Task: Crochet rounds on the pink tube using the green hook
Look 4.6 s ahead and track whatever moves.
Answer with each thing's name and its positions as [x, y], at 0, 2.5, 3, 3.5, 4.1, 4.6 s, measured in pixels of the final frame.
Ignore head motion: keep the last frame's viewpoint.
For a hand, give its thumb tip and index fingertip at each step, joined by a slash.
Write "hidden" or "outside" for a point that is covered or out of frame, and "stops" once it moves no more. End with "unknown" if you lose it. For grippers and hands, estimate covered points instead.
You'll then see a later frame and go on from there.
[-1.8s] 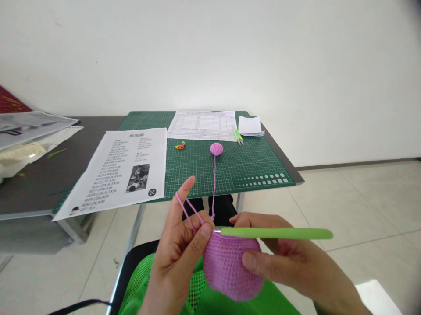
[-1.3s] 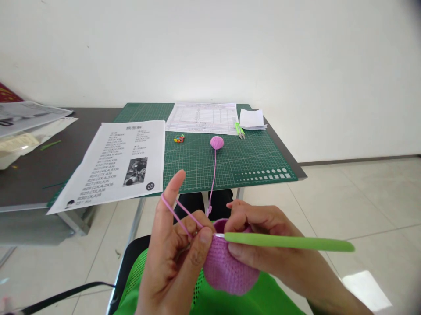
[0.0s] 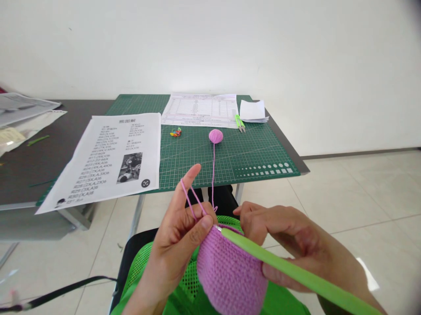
pink crocheted tube: [230, 271] [202, 255] [197, 257] [203, 252] [230, 257] [228, 260]
green crochet hook: [296, 273] hidden hidden [171, 171] [280, 270] [272, 268]
right hand: [254, 278]/[267, 275] [224, 254]/[225, 254] [231, 283]/[240, 275] [230, 245]/[227, 245] [233, 287]/[238, 254] [235, 246]/[232, 257]

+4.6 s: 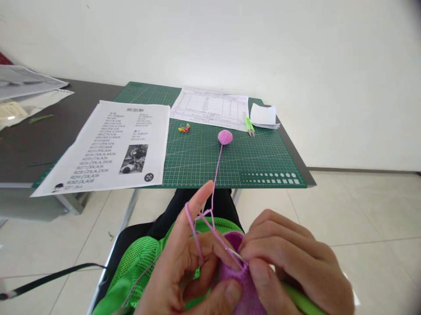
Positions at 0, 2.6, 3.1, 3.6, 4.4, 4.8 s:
pink crocheted tube: [239, 276] [245, 292] [252, 302] [252, 297] [257, 292] [253, 297]
green crochet hook: [289, 292] [256, 301] outside [273, 310] outside [264, 296]
left hand: [241, 274]/[205, 187] [245, 290]/[230, 206] [257, 301]/[235, 210] [258, 292]/[239, 212] [261, 293]/[243, 213] [262, 301]/[244, 217]
right hand: [246, 260]/[243, 272] [260, 260]/[266, 289] outside [266, 285]/outside outside [265, 274]/[260, 297]

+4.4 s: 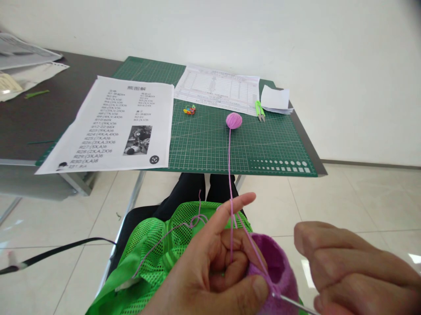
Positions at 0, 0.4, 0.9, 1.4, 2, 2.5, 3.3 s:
pink crocheted tube: [273, 276] [268, 280] [248, 234] [251, 245] [266, 280] [262, 259] [258, 226]
green crochet hook: [306, 309] [281, 280] [290, 283] [301, 284] [339, 297] [314, 279] [315, 260]
left hand: [279, 277]/[255, 198] [279, 285]/[256, 201] [260, 236]/[219, 181] [249, 248]/[228, 188] [270, 278]/[252, 198] [267, 261]/[249, 195] [227, 213]/[232, 200]
right hand: [317, 309]/outside [282, 259]/[275, 280] [252, 232]/[273, 279] [275, 265]/[273, 274] [323, 267]/[316, 300] [288, 251]/[274, 257] [277, 219]/[270, 245]

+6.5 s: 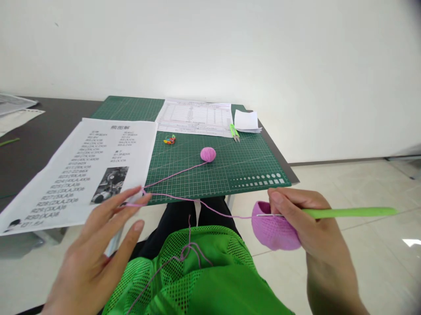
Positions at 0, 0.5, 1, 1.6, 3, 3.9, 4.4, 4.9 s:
pink crocheted tube: [274, 227] [272, 228] [259, 244] [246, 256] [221, 247] [219, 259] [225, 279] [232, 299]
green crochet hook: [329, 214] [330, 217] [320, 233] [297, 246] [263, 285] [258, 290] [271, 290] [285, 298]
right hand: [271, 194]/[284, 225] [266, 201]/[279, 231] [252, 217]/[278, 247] [244, 225]/[259, 258] [235, 240]/[229, 263] [252, 276]/[226, 262] [231, 260]/[230, 278] [240, 288]/[241, 303]

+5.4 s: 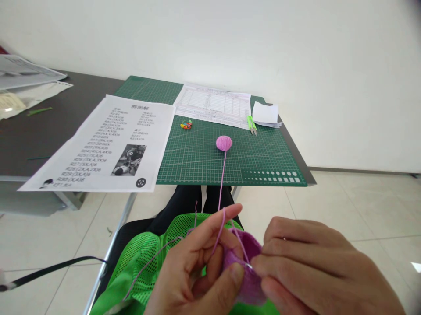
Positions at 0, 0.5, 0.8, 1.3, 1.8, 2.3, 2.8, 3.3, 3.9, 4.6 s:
pink crocheted tube: [245, 267] [228, 239] [236, 251] [243, 275] [251, 268] [243, 254] [234, 234] [245, 272] [256, 267] [250, 253]
green crochet hook: [257, 270] [264, 282] [277, 288] [298, 293] [304, 287] [291, 276] [268, 272] [303, 291] [312, 287] [286, 285]
left hand: [249, 257]/[239, 209] [230, 241]/[215, 203] [237, 242]/[228, 203] [240, 247]/[232, 208] [256, 257]/[245, 214] [250, 243]/[237, 204] [242, 234]/[228, 199] [249, 254]/[241, 211] [268, 268]/[253, 215] [260, 266]/[223, 186]
right hand: [245, 263]/[258, 293] [246, 247]/[235, 261] [254, 271]/[240, 260] [268, 260]/[265, 282] [269, 260]/[266, 280] [253, 231]/[266, 269] [250, 241]/[246, 249] [272, 271]/[256, 273] [283, 273]/[263, 275] outside/[258, 259]

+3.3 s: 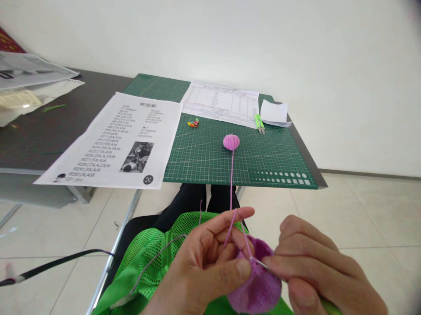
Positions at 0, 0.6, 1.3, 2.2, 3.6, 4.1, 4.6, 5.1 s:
pink crocheted tube: [255, 277] [268, 272] [261, 257] [264, 287] [252, 273] [260, 267] [261, 278] [241, 238]
green crochet hook: [321, 303] [332, 299] [301, 294] [303, 296] [284, 279] [289, 289] [310, 286] [276, 273]
left hand: [260, 258]/[250, 212] [282, 275]/[263, 218] [272, 272]/[232, 185] [277, 275]/[253, 196] [261, 257]/[237, 193] [264, 261]/[247, 198] [270, 266]/[250, 201] [246, 231]/[223, 195]
right hand: [286, 279]/[266, 278] [299, 281]/[275, 281] outside/[269, 264] outside/[263, 284] [258, 301]/[252, 272] [313, 312]/[290, 304] [274, 244]/[271, 276] [252, 230]/[255, 259]

